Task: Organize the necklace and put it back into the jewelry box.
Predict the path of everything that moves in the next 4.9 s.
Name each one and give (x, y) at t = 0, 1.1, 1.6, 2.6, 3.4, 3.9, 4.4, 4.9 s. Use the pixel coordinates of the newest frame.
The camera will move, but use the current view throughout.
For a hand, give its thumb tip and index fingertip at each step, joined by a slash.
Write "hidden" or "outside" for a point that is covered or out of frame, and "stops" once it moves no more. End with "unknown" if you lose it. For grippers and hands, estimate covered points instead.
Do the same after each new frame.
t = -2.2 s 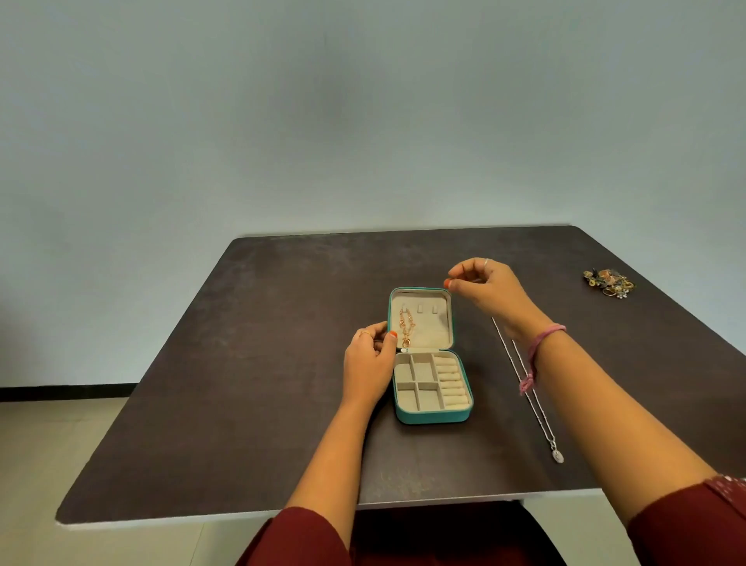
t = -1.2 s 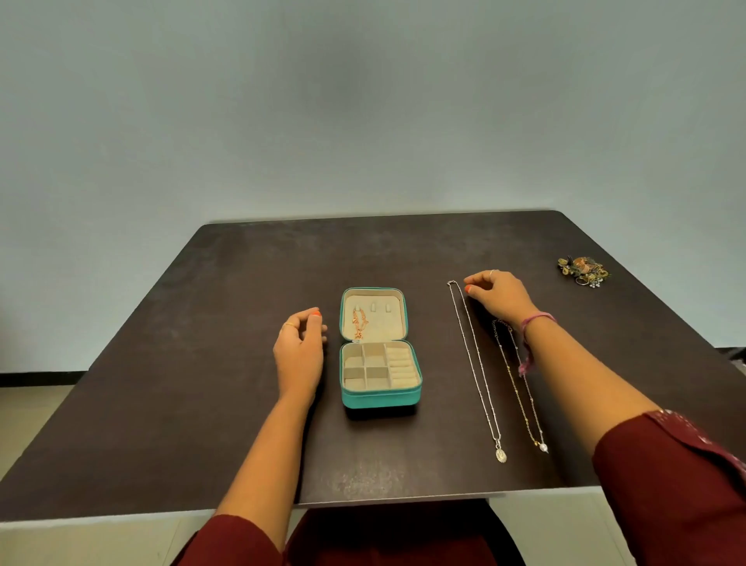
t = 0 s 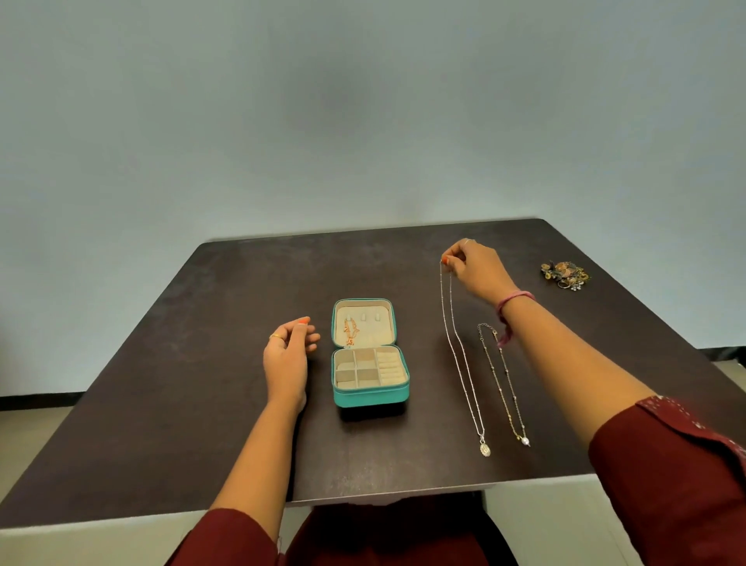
silver chain necklace with oval pendant: (463, 362) (459, 412) hidden hidden hidden hidden hidden hidden
left hand: (301, 325)/(309, 320) (428, 176)/(461, 197) (434, 152)/(464, 165) (443, 182)/(482, 198) (375, 147)/(426, 171) (385, 159)/(427, 177) (461, 246)/(486, 279) (416, 200)/(477, 243)
right hand: (449, 257)/(445, 262) (473, 153)/(463, 157) (472, 150)/(451, 148) (432, 240)/(443, 297) (472, 259)/(443, 269) (405, 352)/(395, 349) (485, 244)/(457, 271) (494, 274)/(470, 292)

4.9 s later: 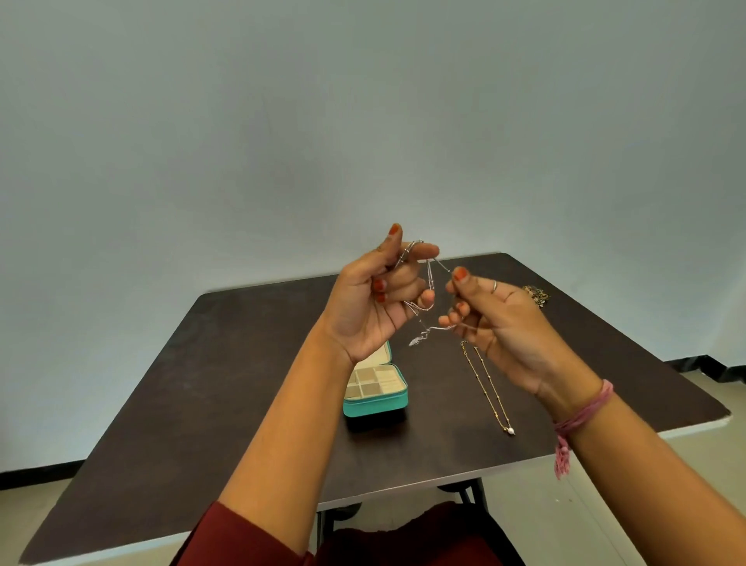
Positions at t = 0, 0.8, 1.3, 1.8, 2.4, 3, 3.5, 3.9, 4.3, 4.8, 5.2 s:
silver chain necklace with oval pendant: (428, 292) (417, 293) (413, 294) (416, 309) (434, 333) (411, 314) (404, 305) (421, 330) (434, 341) (441, 357) (435, 349)
left hand: (402, 231)/(443, 253) (372, 241)/(393, 229) (385, 259)/(396, 238) (411, 318)/(421, 274) (428, 356)/(442, 339) (416, 349)/(427, 292) (385, 312)/(422, 277) (414, 309)/(436, 307) (432, 310)/(432, 323) (451, 339)/(448, 353) (432, 343)/(444, 348)
right hand: (457, 276)/(444, 291) (449, 307)/(439, 301) (444, 313)/(441, 306) (438, 329)/(429, 323) (452, 322)/(441, 316) (448, 330)/(434, 313) (424, 357)/(421, 340) (447, 307)/(429, 300) (437, 330)/(430, 306) (446, 343)/(437, 343) (450, 343)/(432, 343)

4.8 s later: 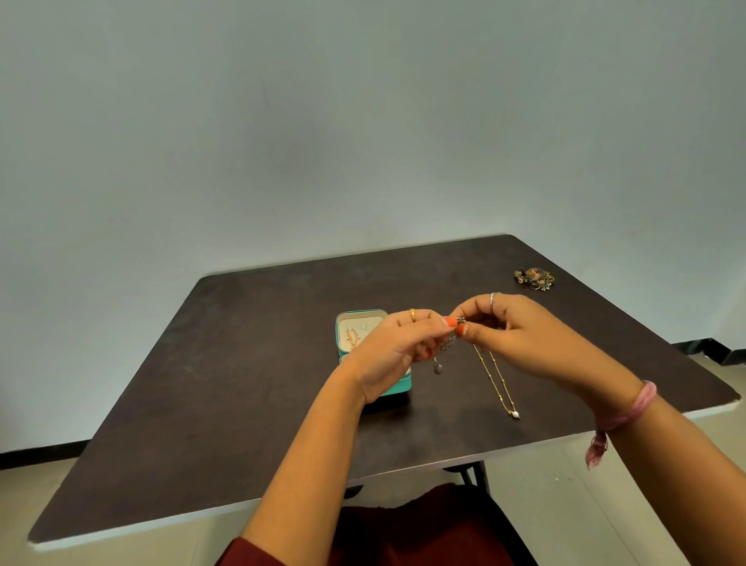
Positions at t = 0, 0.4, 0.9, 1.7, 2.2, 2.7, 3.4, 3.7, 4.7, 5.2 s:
silver chain necklace with oval pendant: (446, 342) (442, 335) (410, 308) (384, 261) (383, 278) (377, 301) (371, 334) stops
left hand: (457, 324)/(454, 338) (437, 328)/(451, 333) (421, 311)/(415, 302) (385, 280)/(377, 267) (326, 326)/(324, 318) (345, 332)/(326, 330) (348, 339)/(340, 326) stops
right hand: (452, 328)/(442, 328) (457, 328)/(438, 328) (416, 289)/(412, 292) (378, 234)/(375, 240) (377, 251)/(374, 256) (372, 276)/(369, 277) (364, 308)/(364, 303) (369, 306)/(368, 299) (366, 306)/(370, 292) (369, 313)/(371, 295)

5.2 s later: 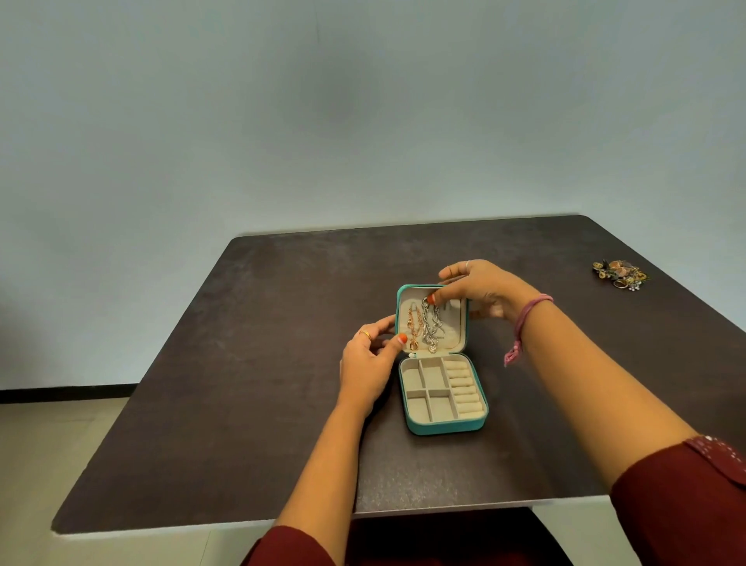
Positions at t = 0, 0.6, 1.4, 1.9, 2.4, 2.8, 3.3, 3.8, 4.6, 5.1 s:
gold beaded necklace with pearl: (588, 398) (588, 398) (588, 398) (588, 398) (588, 398) (603, 398) (686, 410) outside hidden hidden
teal jewelry box: (438, 362) (439, 363) (441, 365) (459, 368) (486, 369) (519, 422) stops
left hand: (402, 336)/(396, 314) (404, 335)/(395, 315) (397, 334)/(391, 320) (394, 332)/(385, 316) (393, 332)/(382, 316) (369, 324)/(363, 312) (355, 331)/(355, 319) (405, 282)/(410, 267) (614, 214)/(654, 233) (548, 163)/(596, 171)
right hand: (431, 303)/(434, 282) (431, 304)/(425, 273) (469, 285)/(471, 270) (575, 321)/(570, 312) (549, 322)/(546, 320) (552, 320)/(545, 329) (586, 284)/(577, 293) (627, 216)/(622, 226) (647, 206)/(629, 212) (603, 315)/(591, 304)

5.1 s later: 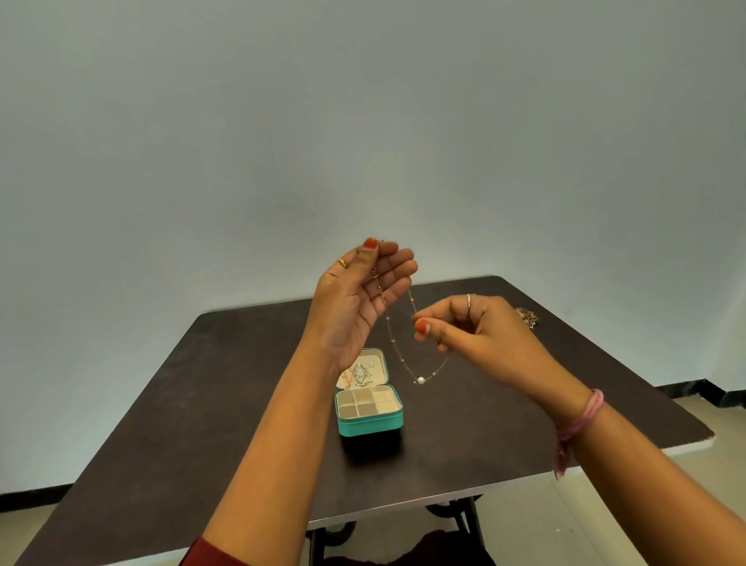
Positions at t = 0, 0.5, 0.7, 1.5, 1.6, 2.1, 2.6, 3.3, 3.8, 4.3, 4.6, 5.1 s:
gold beaded necklace with pearl: (408, 327) (423, 356) (445, 355) (416, 329) (412, 310) (388, 314) (398, 308) (409, 325) (405, 325) (406, 327) (403, 331) (399, 316)
left hand: (373, 244)/(398, 246) (409, 272)/(433, 275) (420, 287)/(443, 288) (386, 267)/(418, 274) (380, 263)/(410, 263) (357, 265)/(379, 258) (386, 280)/(407, 276) (408, 332)/(418, 311) (400, 304)/(408, 315) (398, 306)/(423, 310) (397, 311)/(398, 325) (391, 318)/(405, 324)
right hand: (419, 324)/(412, 319) (416, 330)/(411, 336) (423, 293)/(421, 307) (440, 325)/(423, 309) (435, 332)/(423, 310) (415, 345)/(403, 331) (408, 307)/(399, 299) (420, 324)/(398, 279) (418, 322)/(416, 300) (408, 324)/(396, 311) (409, 324)/(403, 325) (413, 303)/(397, 306)

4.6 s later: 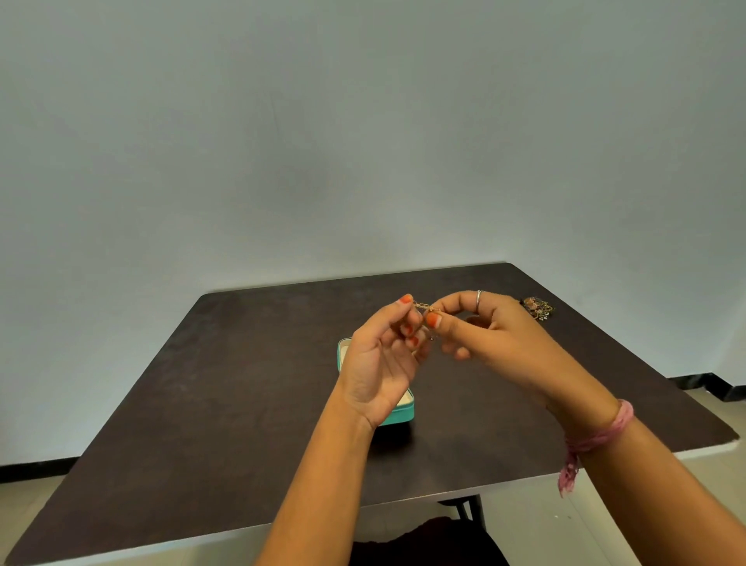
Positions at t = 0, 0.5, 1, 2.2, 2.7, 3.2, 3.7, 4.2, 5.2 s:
gold beaded necklace with pearl: (422, 324) (419, 307) (400, 311) (388, 313) (382, 346) (384, 360) (386, 355) stops
teal jewelry box: (385, 396) (385, 396) (385, 396) (385, 396) (371, 377) (361, 381) (367, 376) stops
left hand: (414, 301)/(415, 316) (407, 308)/(421, 314) (381, 300)/(393, 308) (331, 344)/(331, 338) (343, 360)/(338, 364) (340, 361)/(341, 356) (344, 362)/(345, 352) stops
right hand: (427, 315)/(419, 316) (432, 293)/(414, 296) (411, 306)/(402, 308) (387, 291)/(382, 295) (382, 325)/(381, 327) (380, 337)/(379, 330) (382, 330)/(378, 323) (381, 333)/(389, 319) (384, 337)/(382, 319)

